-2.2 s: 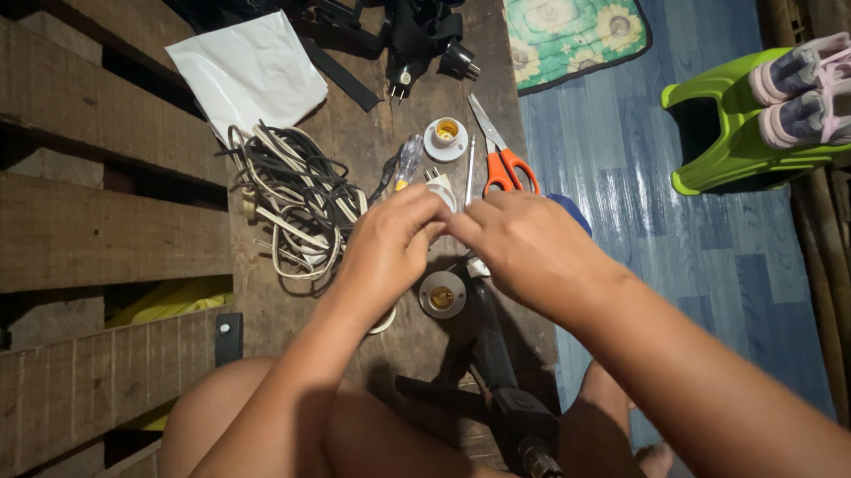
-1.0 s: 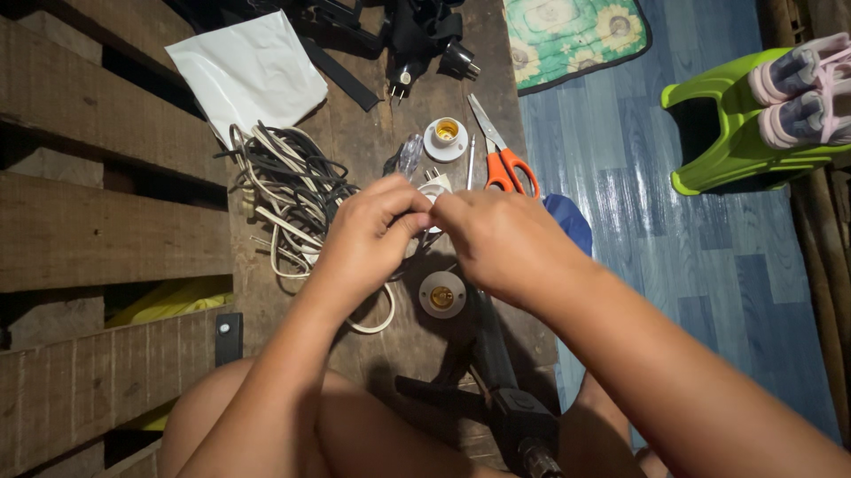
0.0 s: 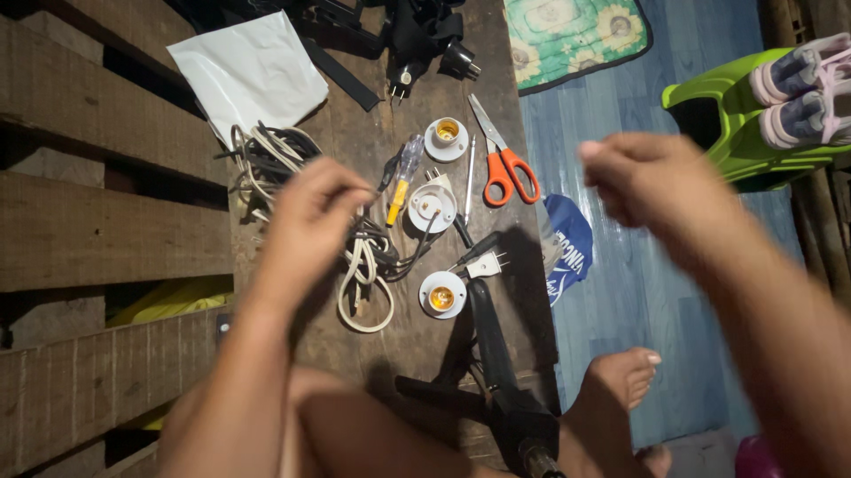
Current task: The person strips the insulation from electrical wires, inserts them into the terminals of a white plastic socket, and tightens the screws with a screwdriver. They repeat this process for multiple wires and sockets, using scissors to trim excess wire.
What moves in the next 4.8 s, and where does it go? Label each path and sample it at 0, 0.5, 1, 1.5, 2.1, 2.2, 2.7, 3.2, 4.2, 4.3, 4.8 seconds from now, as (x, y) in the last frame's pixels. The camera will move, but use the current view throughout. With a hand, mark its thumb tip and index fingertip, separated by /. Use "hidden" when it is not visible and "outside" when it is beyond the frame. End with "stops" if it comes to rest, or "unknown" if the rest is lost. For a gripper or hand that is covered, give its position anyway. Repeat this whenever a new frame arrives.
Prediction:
tangled black and white electrical wires: (282, 175) (287, 185) (291, 190) stops
left hand: (378, 190)/(374, 187) (397, 201)/(400, 190) (408, 211)/(410, 205) (408, 222)/(412, 227) (408, 213)/(406, 211) (407, 216)/(406, 214) (412, 223)/(412, 222) (414, 209)/(403, 205) (417, 219)/(406, 215) (416, 214)/(405, 210) (408, 197)/(402, 197)
right hand: (560, 146)/(561, 172) (503, 201)/(512, 206) (487, 196)/(494, 191) (457, 227)/(436, 216) (434, 210)/(432, 196) (448, 214)/(433, 192) (442, 230)/(426, 221) (442, 187)/(437, 207) (430, 218)/(434, 212) (424, 211)/(428, 216) (436, 183)/(438, 175)

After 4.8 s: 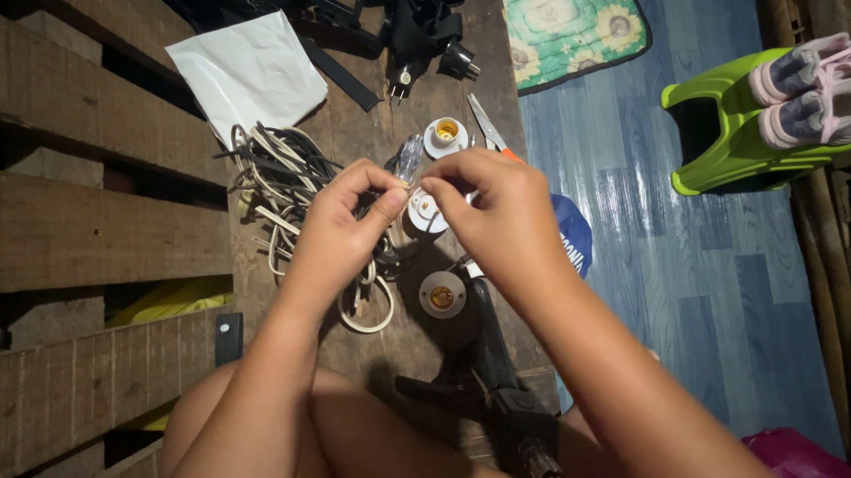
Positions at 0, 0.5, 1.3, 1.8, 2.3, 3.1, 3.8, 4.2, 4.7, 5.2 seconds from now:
left hand: (404, 197)/(398, 197) (397, 205)/(402, 217) (417, 221)/(411, 212) (413, 217)/(409, 219) (413, 220)/(407, 219) (407, 194)/(398, 196) (410, 199)/(401, 199) (409, 196)/(402, 196) (411, 198)/(402, 197) (394, 200)/(403, 183)
right hand: (432, 182)/(434, 174) (445, 212)/(420, 202) (442, 213)/(439, 231) (461, 232)/(428, 215) (436, 233)/(429, 218) (428, 201)/(428, 187) (423, 199)/(420, 192) (429, 193)/(424, 181) (422, 192)/(429, 186) (447, 184)/(454, 171)

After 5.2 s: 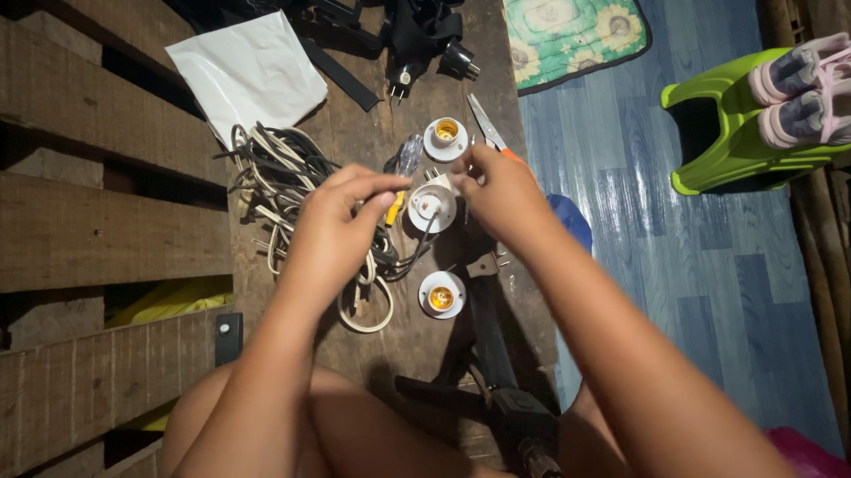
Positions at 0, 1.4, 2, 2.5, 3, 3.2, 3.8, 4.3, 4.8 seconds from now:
white plastic lamp socket: (431, 207) (434, 198) (437, 195) (430, 197) (435, 178) (444, 174) (428, 207) (423, 211) (423, 213)
left hand: (396, 201)/(405, 184) (407, 209)/(400, 199) (413, 211)/(403, 197) (403, 200)/(408, 184) (389, 188)/(396, 182) (383, 194)/(390, 179) (387, 216)/(388, 201) (388, 220)/(388, 206) (391, 222)/(385, 207)
right hand: (449, 184)/(455, 172) (456, 198)/(459, 196) (459, 194)/(462, 192) (436, 185)/(438, 159) (437, 188)/(431, 127) (447, 178)/(437, 140) (429, 211)/(411, 176) (429, 212)/(409, 178) (428, 216)/(404, 181)

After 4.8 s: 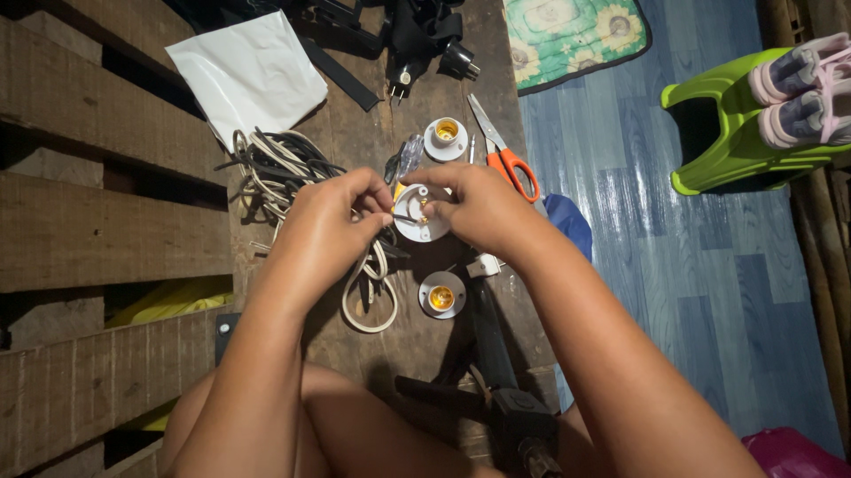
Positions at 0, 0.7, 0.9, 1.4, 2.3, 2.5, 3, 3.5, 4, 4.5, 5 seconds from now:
white plastic lamp socket: (423, 212) (426, 214) (428, 217) (423, 203) (429, 180) (433, 182) (433, 184) (446, 186) (444, 186) (440, 181) (450, 177)
black-handled screwdriver: (468, 256) (468, 256) (468, 256) (468, 256) (524, 189) (500, 199) (485, 206) (493, 217) (492, 208) (470, 203) (474, 202)
tangled black and white electrical wires: (281, 181) (279, 180) (282, 182) (290, 186) (295, 198) stops
left hand: (391, 221)/(385, 207) (394, 222)/(397, 195) (396, 232)/(401, 190) (402, 219)/(415, 181) (415, 199)/(412, 156) (420, 202)/(418, 158) (419, 203)/(419, 158) (431, 208)/(428, 159) (431, 215)/(429, 164) (427, 206)/(426, 156) (434, 202)/(435, 151)
right hand: (428, 215)/(403, 180) (433, 214)/(412, 179) (429, 216)/(408, 179) (423, 199)/(415, 168) (548, 216)/(545, 193) (521, 225)/(521, 200) (508, 231)/(506, 206) (488, 221)/(521, 211) (486, 221)/(509, 211) (480, 205)/(502, 209) (472, 212)/(492, 214)

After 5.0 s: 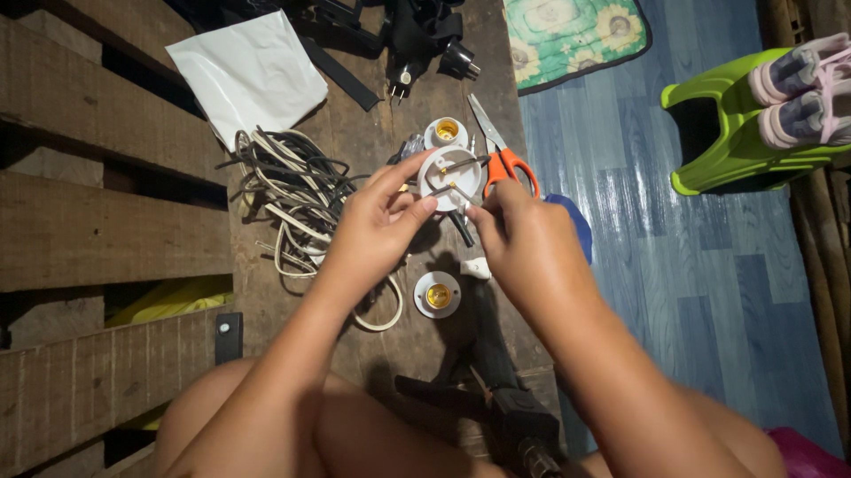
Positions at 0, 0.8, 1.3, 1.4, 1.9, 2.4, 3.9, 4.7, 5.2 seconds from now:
white plastic lamp socket: (449, 178) (454, 182) (450, 174) (453, 173) (447, 173) (443, 171) (435, 161) (427, 171) (432, 177)
black-handled screwdriver: (473, 203) (479, 210) (474, 197) (475, 202) (472, 200) (470, 199) (474, 193) (480, 202) (493, 228)
left hand: (434, 203)/(435, 152) (436, 209)/(442, 157) (434, 201)/(438, 150) (435, 202)/(440, 149) (437, 211)/(428, 151) (433, 208)/(425, 145) (435, 202)/(414, 131) (415, 183)/(419, 136) (429, 203)/(427, 140)
right hand: (472, 213)/(492, 215) (484, 208)/(487, 231) (478, 205)/(487, 222) (479, 202)/(477, 233) (476, 207)/(497, 210) (468, 208)/(489, 211) (481, 194)/(482, 217) (484, 218)/(497, 213) (494, 209)/(485, 236)

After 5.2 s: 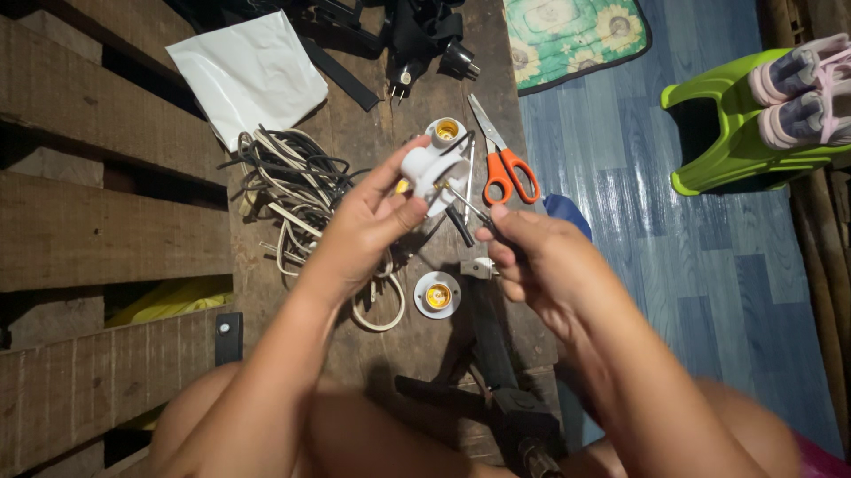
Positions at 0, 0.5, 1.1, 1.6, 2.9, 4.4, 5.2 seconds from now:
white plastic lamp socket: (431, 177) (430, 178) (427, 174) (422, 174) (426, 178) (426, 210) (199, 35)
black-handled screwdriver: (492, 227) (487, 201) (490, 213) (494, 209) (482, 210) (589, 173) (597, 153)
tangled black and white electrical wires: (299, 200) (299, 201) (299, 200) (302, 202) (306, 207) (304, 207) (323, 200)
left hand: (428, 203)/(426, 140) (426, 183)/(424, 145) (429, 183)/(417, 141) (428, 183)/(414, 139) (437, 159)/(432, 155) (462, 218)/(421, 151) outside
right hand: (493, 209)/(484, 236) (505, 224)/(504, 202) (494, 228)/(502, 217) (491, 223)/(506, 202) (478, 220)/(497, 216) (586, 183)/(582, 184) (594, 166)/(590, 165)

